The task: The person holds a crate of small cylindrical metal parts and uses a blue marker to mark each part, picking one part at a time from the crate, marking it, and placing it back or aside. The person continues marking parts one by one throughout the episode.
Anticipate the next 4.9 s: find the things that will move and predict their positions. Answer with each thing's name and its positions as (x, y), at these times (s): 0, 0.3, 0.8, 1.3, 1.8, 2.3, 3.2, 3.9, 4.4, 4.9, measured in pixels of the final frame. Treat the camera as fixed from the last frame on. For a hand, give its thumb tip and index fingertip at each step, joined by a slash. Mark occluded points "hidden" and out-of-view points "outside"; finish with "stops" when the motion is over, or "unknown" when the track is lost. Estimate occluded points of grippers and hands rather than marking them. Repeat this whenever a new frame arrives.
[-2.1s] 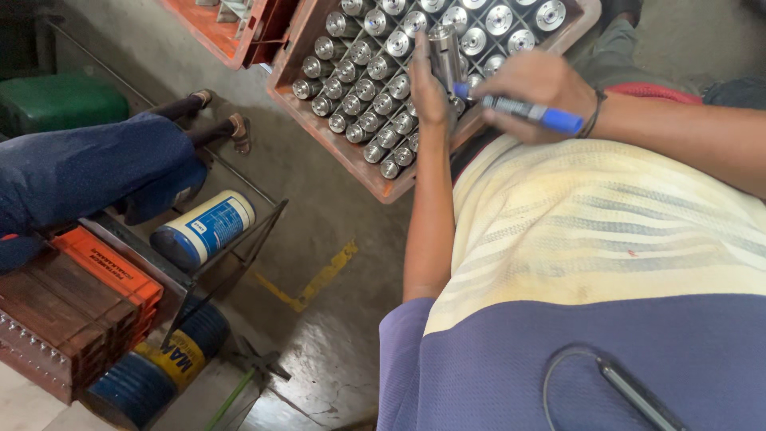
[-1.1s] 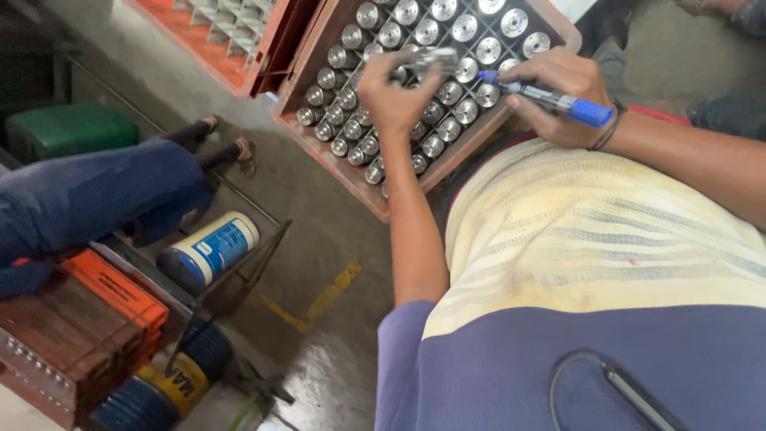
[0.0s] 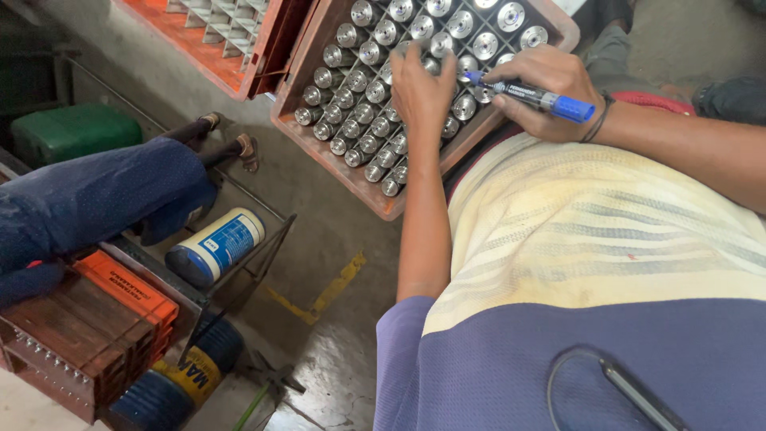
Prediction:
blue marker: (530, 95) (533, 88) (508, 123) (515, 105) (519, 96) (518, 92) (501, 105) (507, 102) (512, 98) (506, 115)
cylindrical metal part: (421, 28) (417, 33) (441, 65) (429, 58) (416, 46) (429, 55) stops
cylindrical metal part: hidden hidden hidden hidden hidden (398, 73) (433, 77) (411, 65) hidden hidden
cylindrical metal part: hidden hidden hidden hidden hidden hidden hidden hidden (391, 91) (429, 94)
left hand: (450, 55)/(425, 45) (430, 40)/(405, 35) (412, 52)/(424, 36) (425, 42)/(427, 42) (428, 60)/(391, 59) (441, 61)/(405, 63) (409, 64)/(431, 47) (434, 64)/(395, 48) (404, 91)/(381, 78) (398, 80)/(429, 64)
right hand: (497, 100)/(492, 81) (498, 90)/(494, 74) (482, 120)/(474, 106) (485, 112)/(479, 93) (486, 104)/(482, 86) (484, 99)/(479, 83) (479, 119)/(463, 102) (484, 112)/(469, 93) (485, 107)/(473, 90) (482, 129)/(465, 112)

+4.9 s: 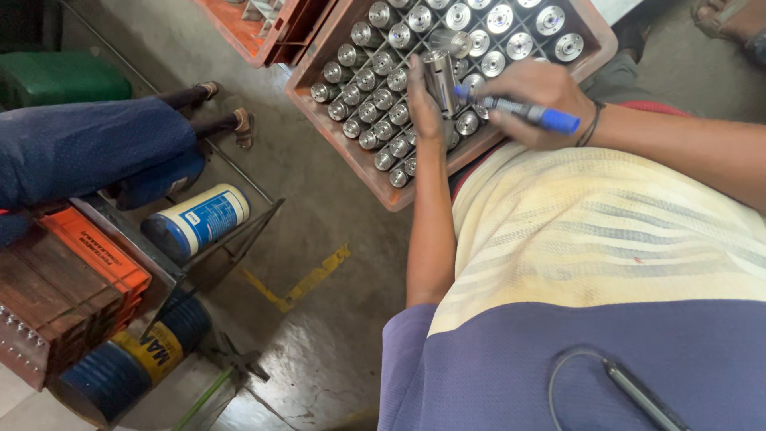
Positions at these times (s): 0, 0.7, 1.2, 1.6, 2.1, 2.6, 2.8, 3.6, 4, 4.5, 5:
blue marker: (519, 109) (473, 44) (508, 67) (486, 129) (497, 123) (501, 108) (504, 104) (487, 132) (491, 115) (492, 132) (490, 140)
cylindrical metal part: (440, 83) (416, 64) hidden hidden hidden hidden hidden hidden hidden hidden hidden
cylindrical metal part: hidden hidden (387, 88) (425, 95) (420, 99) hidden hidden hidden hidden hidden hidden
cylindrical metal part: hidden hidden hidden hidden hidden (386, 94) (366, 103) (420, 107) (383, 107) hidden hidden
cylindrical metal part: hidden hidden hidden hidden hidden hidden hidden hidden hidden (384, 117) (425, 115)
left hand: (411, 64)/(444, 52) (431, 73)/(401, 49) (396, 90)/(376, 83) (388, 82)/(419, 66) (412, 77)/(418, 73) (400, 95)/(373, 92) (361, 112)/(350, 90) (404, 90)/(412, 80) (398, 102)/(379, 97) (360, 119)/(377, 95) (412, 93)/(413, 88)
right hand: (492, 121)/(478, 101) (453, 46)/(444, 19) (474, 75)/(463, 59) (469, 133)/(457, 122) (477, 129)/(464, 114) (478, 115)/(469, 98) (478, 117)/(466, 101) (470, 140)/(456, 126) (471, 126)/(461, 110) (474, 141)/(461, 128) (474, 146)/(460, 134)

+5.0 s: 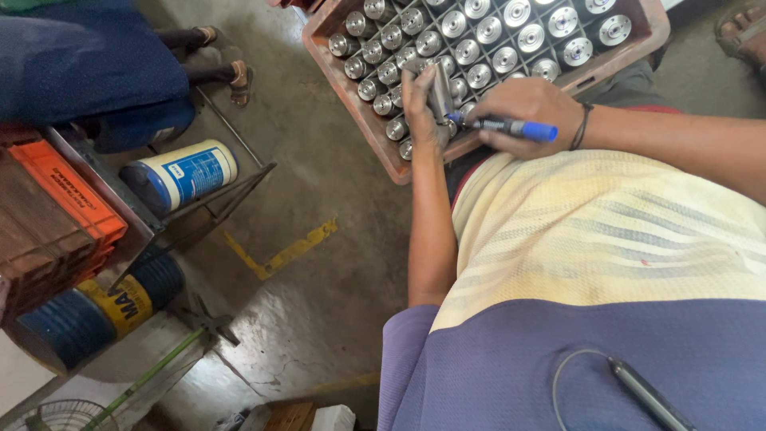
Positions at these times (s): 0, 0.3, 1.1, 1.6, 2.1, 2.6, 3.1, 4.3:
blue marker: (503, 126) (502, 117) (490, 137) (500, 129) (501, 116) (509, 109) (501, 123) (502, 123)
cylindrical metal part: hidden hidden (398, 93) (432, 94) (390, 102) hidden hidden hidden
cylindrical metal part: hidden hidden hidden hidden hidden (361, 114) (429, 105) hidden
left hand: (426, 68)/(428, 63) (411, 68)/(421, 64) (374, 90)/(390, 69) (422, 75)/(425, 70) (405, 102)/(381, 85) (341, 133)/(346, 93) (404, 86)/(420, 74) (326, 109)/(338, 78)
right hand: (485, 130)/(474, 116) (483, 126)/(472, 110) (475, 140)/(461, 127) (480, 132)/(471, 115) (482, 125)/(470, 108) (485, 121)/(475, 105) (479, 142)/(466, 130) (483, 133)/(471, 118)

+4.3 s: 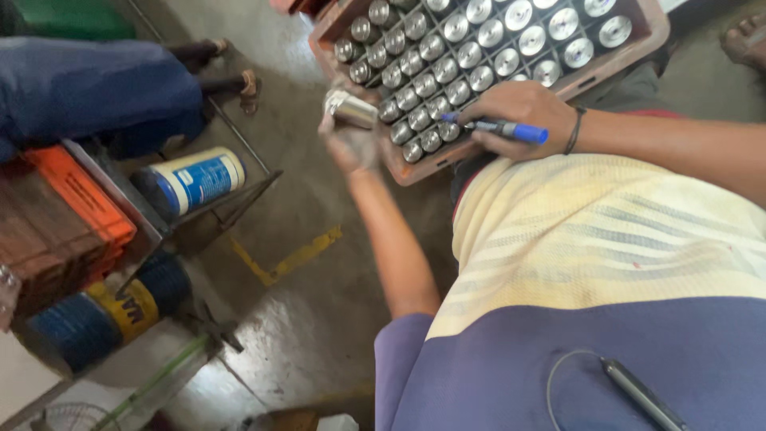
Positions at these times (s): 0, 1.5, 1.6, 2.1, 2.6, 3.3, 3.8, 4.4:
blue marker: (496, 127) (499, 107) (501, 106) (500, 117) (498, 112) (501, 103) (497, 125) (508, 108)
cylindrical metal part: hidden (380, 86) (372, 91) (431, 96) (390, 90) hidden hidden hidden
cylindrical metal part: hidden hidden hidden hidden hidden (376, 65) (395, 86) (438, 93)
left hand: (326, 120)/(339, 90) (390, 85)/(370, 79) (367, 92)/(354, 79) (401, 81)/(420, 70) (403, 86)/(384, 79) (392, 67)/(367, 58) (370, 67)/(394, 57) (420, 79)/(432, 69)
right hand: (477, 137)/(464, 123) (478, 118)/(468, 99) (479, 118)/(467, 100) (476, 132)/(465, 117) (477, 125)/(466, 107) (481, 115)/(473, 96) (481, 128)/(470, 115) (490, 123)/(476, 108)

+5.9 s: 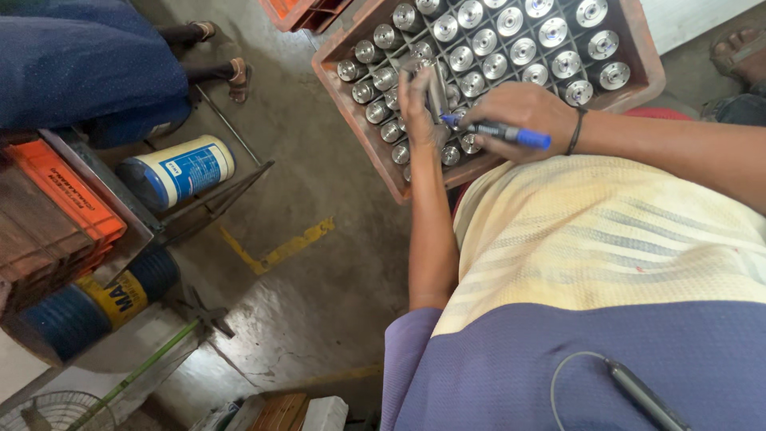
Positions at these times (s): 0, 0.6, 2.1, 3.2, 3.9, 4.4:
blue marker: (498, 131) (503, 106) (516, 99) (504, 108) (512, 101) (520, 95)
cylindrical metal part: (434, 90) (395, 66) hidden hidden hidden hidden
cylindrical metal part: hidden hidden hidden (439, 67) (409, 62) hidden
left hand: (417, 68)/(425, 60) (412, 69)/(396, 54) (299, 23)/outside (413, 47)/(444, 35) (421, 62)/(402, 43) (390, 38)/(366, 24)
right hand: (479, 137)/(468, 121) (482, 113)/(475, 94) (494, 107)/(487, 86) (482, 117)/(474, 102) (490, 109)/(482, 89) (495, 102)/(487, 80)

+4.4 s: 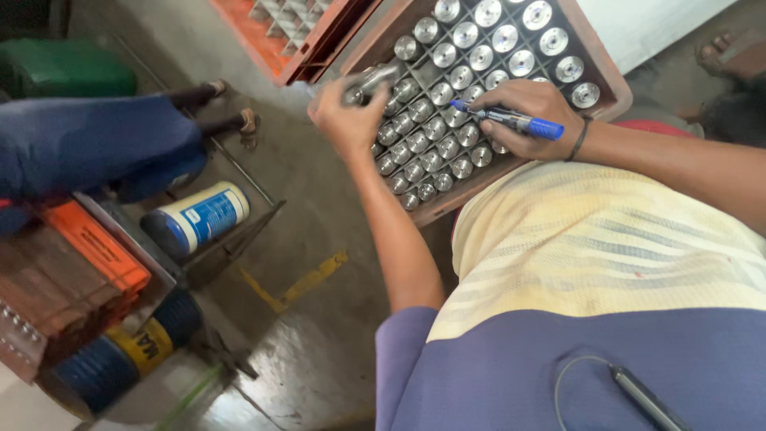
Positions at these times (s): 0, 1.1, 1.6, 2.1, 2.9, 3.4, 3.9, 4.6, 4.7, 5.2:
blue marker: (507, 119) (497, 125) (509, 115) (505, 127) (506, 120) (484, 154) (494, 146) (496, 131) (497, 129) (486, 157)
cylindrical metal part: (375, 81) (388, 79) (390, 71) (393, 61) stops
cylindrical metal part: (406, 48) (406, 48) (387, 64) (435, 101) (430, 68) stops
cylindrical metal part: (371, 79) (371, 79) (371, 79) (371, 79) (370, 80) (388, 111) (427, 113) (381, 77) stops
cylindrical metal part: (356, 94) (356, 94) (356, 94) (356, 94) (356, 94) (356, 94) (356, 94) (360, 92) (358, 97) (427, 116)
left hand: (382, 80)/(359, 69) (396, 83)/(375, 72) (399, 58)/(375, 47) (409, 83)/(439, 70) (396, 85)/(365, 78) (353, 94)/(380, 77) (418, 98)/(413, 88) (375, 98)/(346, 90) (366, 98)/(341, 87) (404, 102)/(419, 84)
right hand: (484, 127)/(474, 108) (476, 135)/(466, 116) (483, 124)/(476, 105) (479, 139)/(471, 123) (483, 130)/(475, 111) (468, 156)/(455, 143) (474, 150)/(463, 135) (478, 139)/(468, 123) (478, 139)/(468, 121) (470, 161)/(458, 146)

